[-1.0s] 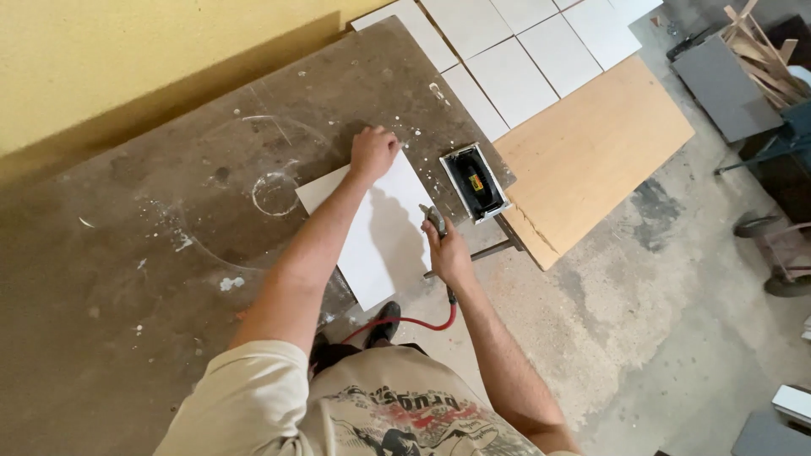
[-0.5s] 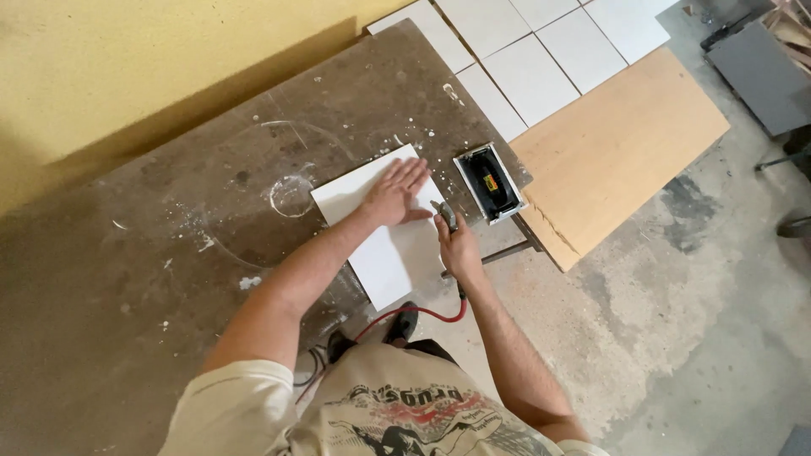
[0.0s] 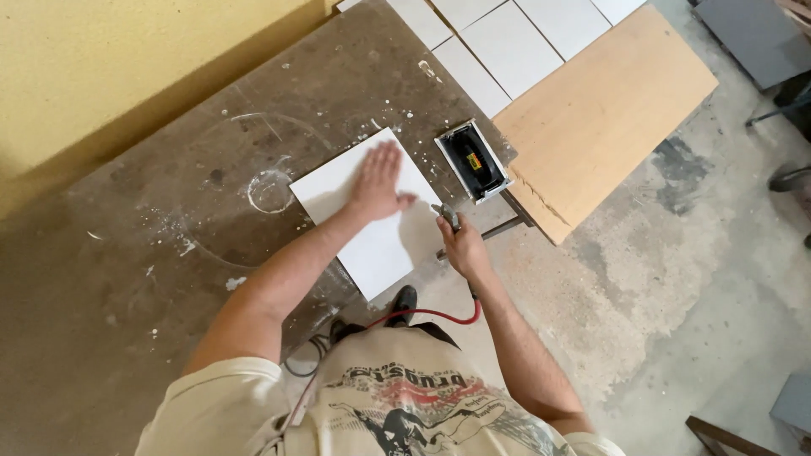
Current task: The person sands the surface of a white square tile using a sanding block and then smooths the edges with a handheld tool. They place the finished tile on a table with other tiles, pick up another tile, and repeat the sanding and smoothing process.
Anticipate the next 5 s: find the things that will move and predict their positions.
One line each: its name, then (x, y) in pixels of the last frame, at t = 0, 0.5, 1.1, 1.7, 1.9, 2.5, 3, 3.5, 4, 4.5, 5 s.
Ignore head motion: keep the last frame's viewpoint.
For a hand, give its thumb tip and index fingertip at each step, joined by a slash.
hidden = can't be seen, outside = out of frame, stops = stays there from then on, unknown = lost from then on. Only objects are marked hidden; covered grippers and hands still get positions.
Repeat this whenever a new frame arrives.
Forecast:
white square tile: (371, 209) (371, 209) (371, 209) (371, 209) (371, 209) (371, 209) (371, 209) (371, 209) (371, 209) (381, 217) (346, 274)
metal air blow gun with red hose: (450, 218) (477, 244) (393, 254) (424, 224) (448, 223) (411, 255) (422, 247) (442, 261) (252, 275) (149, 284) (159, 359)
left hand: (415, 202)/(401, 154) (446, 287)/(457, 238) (377, 242)/(344, 198) (398, 168)/(364, 132) (434, 170)/(402, 135) (405, 281)/(378, 232) (406, 162)/(377, 128) (404, 283)/(387, 234) (301, 308)/(297, 325) (201, 296)/(193, 310) outside
right hand: (431, 217)/(446, 223) (465, 243)/(472, 264) (390, 251)/(404, 256) (417, 224)/(430, 231) (437, 220)/(452, 224) (408, 255)/(422, 259) (417, 245)/(428, 249) (434, 254)/(444, 265) (288, 282)/(297, 259) (426, 253)/(420, 261) (425, 285)/(404, 261)

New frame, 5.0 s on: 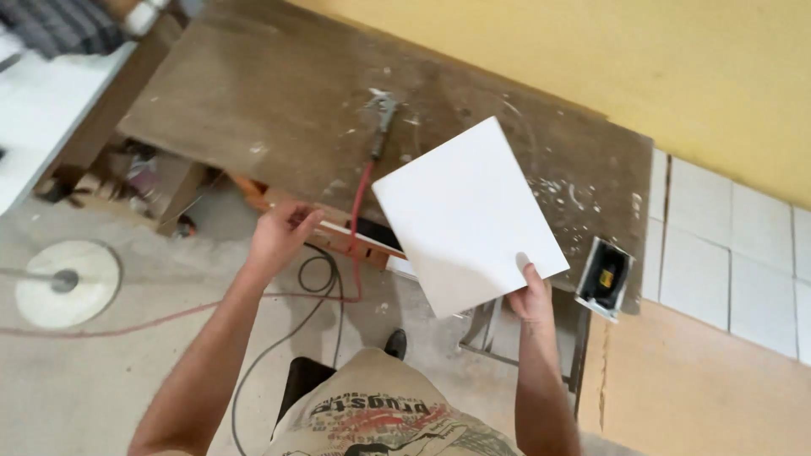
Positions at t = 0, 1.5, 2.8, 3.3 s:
white square tile: (469, 215) outside outside outside
left hand: (318, 218)/(310, 212) outside outside outside
right hand: (527, 250)/(523, 234) outside outside outside

